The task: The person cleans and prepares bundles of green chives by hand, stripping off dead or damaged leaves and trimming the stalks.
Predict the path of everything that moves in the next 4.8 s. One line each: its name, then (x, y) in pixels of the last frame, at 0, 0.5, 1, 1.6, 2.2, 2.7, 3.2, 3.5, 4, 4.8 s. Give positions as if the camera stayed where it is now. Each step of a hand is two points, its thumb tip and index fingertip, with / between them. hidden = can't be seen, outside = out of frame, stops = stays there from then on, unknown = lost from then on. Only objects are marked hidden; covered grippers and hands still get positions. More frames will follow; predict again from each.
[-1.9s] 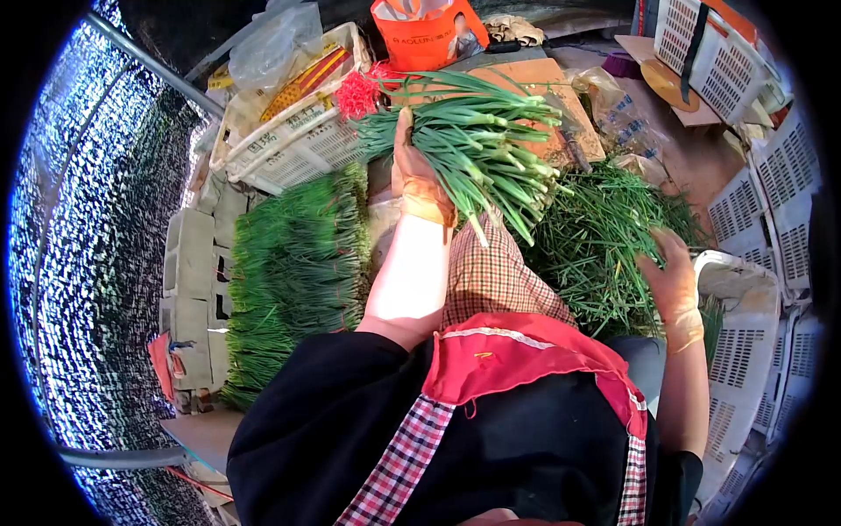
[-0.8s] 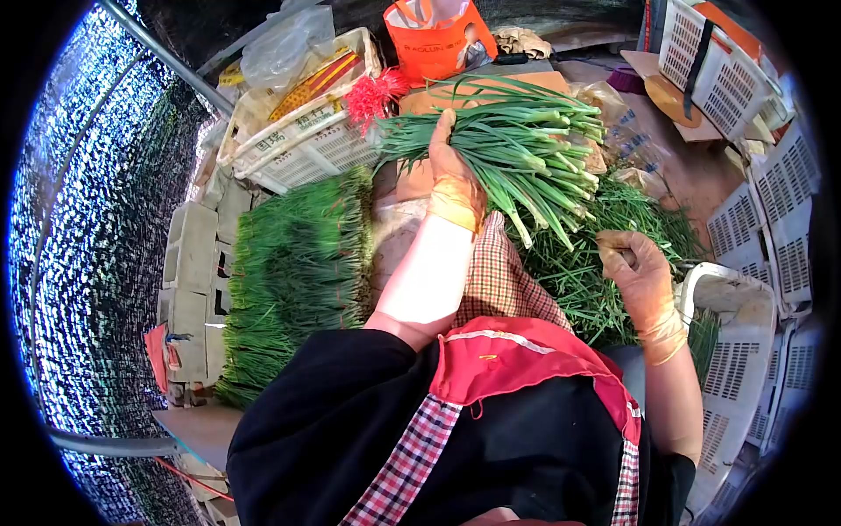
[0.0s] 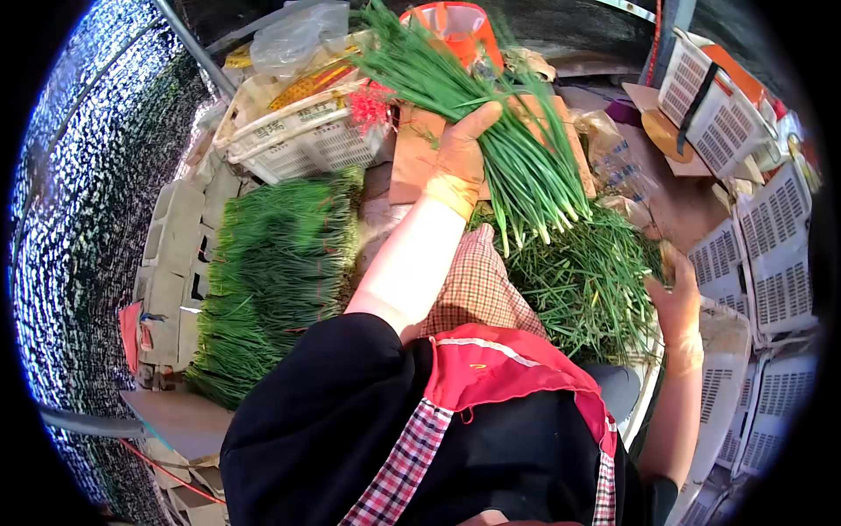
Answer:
bunch of green chives: (486, 116) (584, 119) (626, 207) (585, 266) (595, 270) (593, 269) (584, 272) (578, 253) (558, 238) (604, 210)
left hand: (492, 105)/(504, 97) (618, 127)/(600, 67) (602, 164)/(563, 79) (574, 321)/(580, 289) (555, 332)/(576, 315) (540, 334)/(562, 325) (541, 328)/(525, 334) (535, 333)/(529, 338) (562, 243)/(594, 239) (613, 220)/(628, 234)
right hand: (646, 282)/(665, 249) (559, 197)/(570, 132) (626, 217)/(613, 200) (570, 286)/(580, 267) (608, 293)/(595, 274) (559, 319)/(578, 289) (581, 316)/(568, 304) (576, 312)/(544, 288) (559, 299)/(526, 288) (614, 261)/(616, 266)

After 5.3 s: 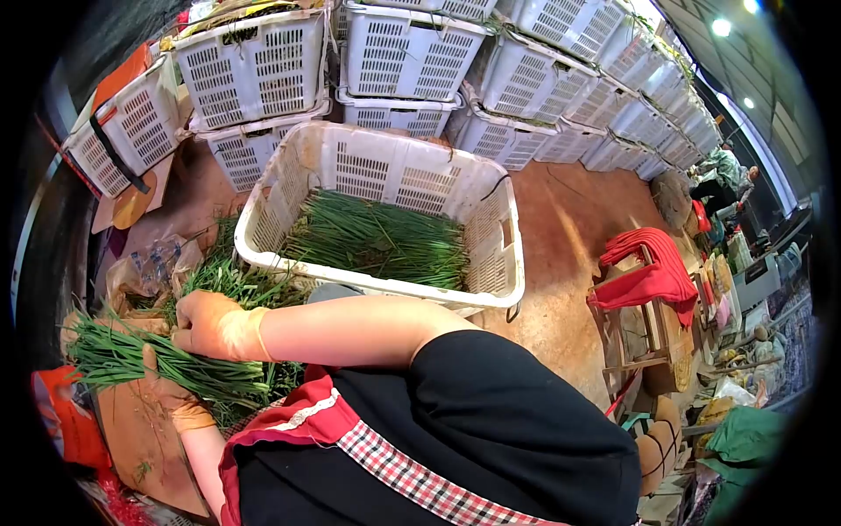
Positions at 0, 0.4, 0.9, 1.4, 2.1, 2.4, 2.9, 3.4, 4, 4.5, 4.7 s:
bunch of green chives: (160, 360) (156, 362) (146, 386) (142, 416) (122, 463) (125, 459) (135, 446) (140, 442) (144, 450) (141, 455) (145, 445)
left hand: (149, 336)/(175, 316) (146, 352)/(159, 326) (134, 387)/(134, 369) (123, 419)/(121, 400) (113, 468)/(102, 445) (117, 467)/(104, 442) (122, 450)/(110, 422) (120, 449)/(112, 421) (124, 457)/(119, 429) (127, 469)/(118, 443) (127, 462)/(121, 444)
right hand: (182, 340)/(191, 329) (187, 353)/(194, 344) (188, 353)/(203, 358) (173, 339)/(182, 348) (168, 392)/(153, 385) (183, 403)/(165, 409) (158, 400)/(153, 394) (125, 424)/(117, 413) (147, 274)/(143, 269) (184, 397)/(168, 393) (182, 395)/(181, 391)

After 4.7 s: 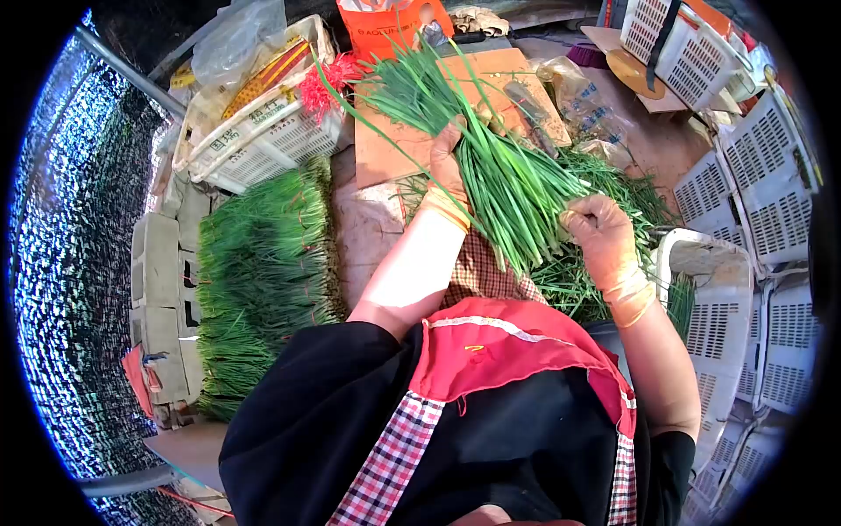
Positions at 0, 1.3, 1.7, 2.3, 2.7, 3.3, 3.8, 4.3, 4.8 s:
bunch of green chives: (484, 151) (481, 146) (484, 146) (521, 133) (588, 162) (596, 210) (612, 220) (618, 175) (573, 147)
left hand: (447, 120)/(470, 115) (436, 100)/(464, 94) (443, 105)/(470, 102) (527, 121)/(533, 107) (609, 147)/(610, 151) (561, 249)/(576, 257) (561, 294)/(581, 271) (593, 305)/(610, 261) (556, 261)/(569, 224)
right hand: (567, 215)/(569, 213) (603, 164)/(602, 148) (593, 186)/(585, 194) (573, 242)/(612, 153) (565, 225)/(567, 179) (586, 243)/(573, 215) (587, 271)/(584, 245) (611, 237)/(619, 196) (711, 179)/(752, 158)

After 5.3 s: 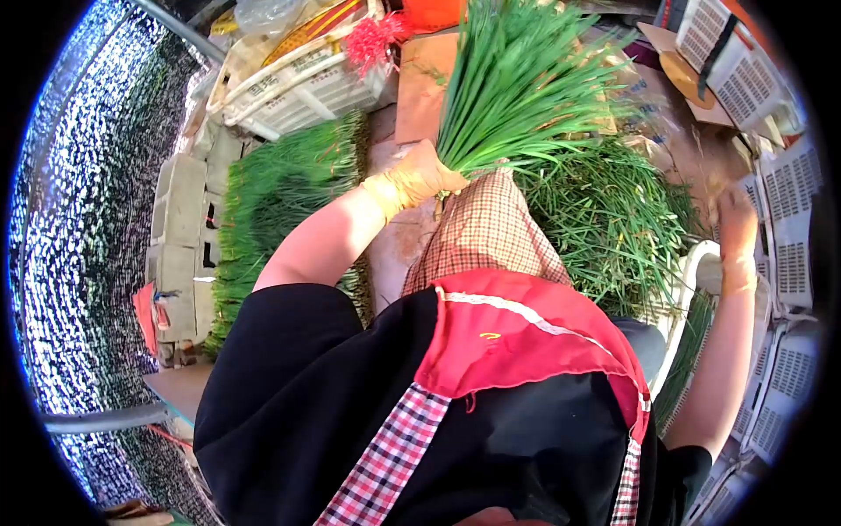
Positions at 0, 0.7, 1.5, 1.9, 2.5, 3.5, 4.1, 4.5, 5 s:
bunch of green chives: (499, 105) (528, 136) (511, 106) (522, 108) (533, 114) (499, 88) (559, 49) (495, 72) (486, 83)
left hand: (482, 178)/(499, 154) (490, 210)/(516, 183) (486, 198)/(503, 163) (491, 186)/(512, 163) (510, 193)/(529, 170) (474, 200)/(525, 173) (559, 113)/(553, 98) (504, 119)/(498, 123) (496, 100)/(474, 112)
right hand: (722, 193)/(714, 178) (628, 129)/(624, 131) (638, 162)/(645, 134) (599, 148)/(594, 154) (603, 141)/(599, 142) (611, 202)/(602, 191) (516, 89)/(530, 74) (475, 93)/(487, 84) (493, 100)/(515, 97)

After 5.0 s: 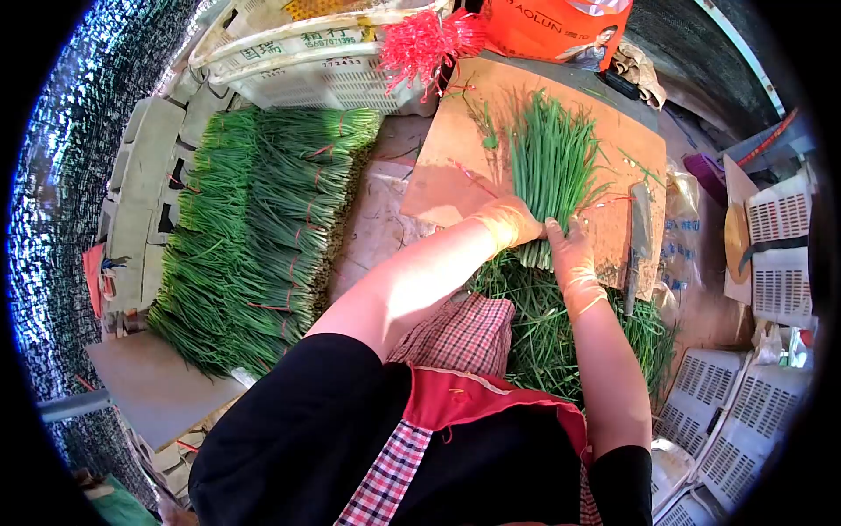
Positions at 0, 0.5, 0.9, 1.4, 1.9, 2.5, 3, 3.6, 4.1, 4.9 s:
left hand: (554, 229)/(516, 216) (549, 214)/(529, 206) (543, 212)/(516, 188) (545, 203)/(518, 181) (541, 192)/(516, 173) (624, 317)/(612, 297) (624, 342)/(616, 319) (629, 351)/(627, 326) (622, 353)/(619, 330) (611, 365)/(607, 342)
right hand: (549, 221)/(574, 218) (570, 232)/(576, 214) (588, 220)/(589, 200) (599, 246)/(604, 233) outside (563, 480)/(577, 477) (520, 514)/(538, 517) (522, 517)/(533, 522) (508, 516)/(520, 521) (488, 513)/(509, 509)

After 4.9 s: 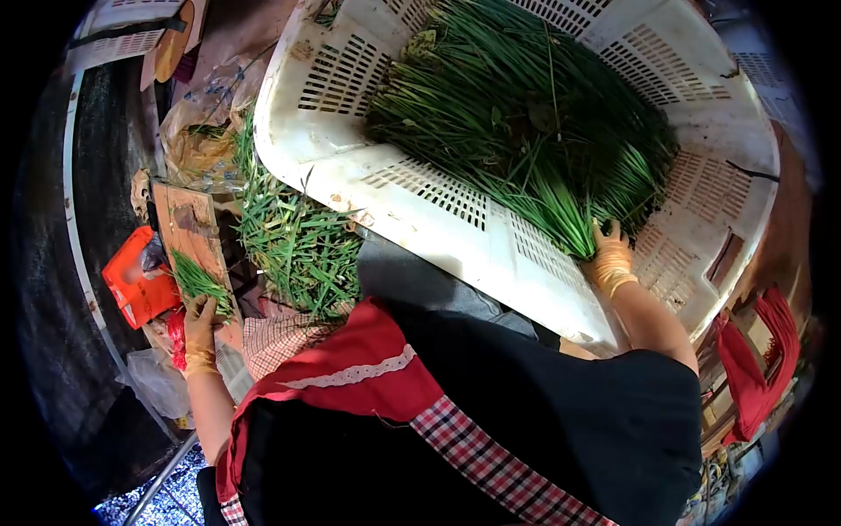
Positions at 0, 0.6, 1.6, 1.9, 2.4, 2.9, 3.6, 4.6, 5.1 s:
bunch of green chives: (559, 210) (569, 217) (558, 216) (555, 220) (510, 194) (311, 138) (91, 321) (123, 305) (130, 362)
left hand: (211, 299)/(211, 294) (214, 298)/(213, 294) (214, 298)/(213, 292) (220, 295)/(220, 289) (326, 280)/(335, 241) (292, 304)/(350, 172) (127, 326)/(97, 306) (150, 306)/(110, 305) (95, 371)/(92, 351)
right hand: (585, 267)/(598, 223) (582, 250)/(607, 232) (570, 239)/(583, 252) (560, 250)/(568, 254) (558, 272)/(539, 242) (444, 256)/(400, 197) (118, 350)/(101, 327) (130, 319)/(118, 299) (171, 369)/(161, 341)

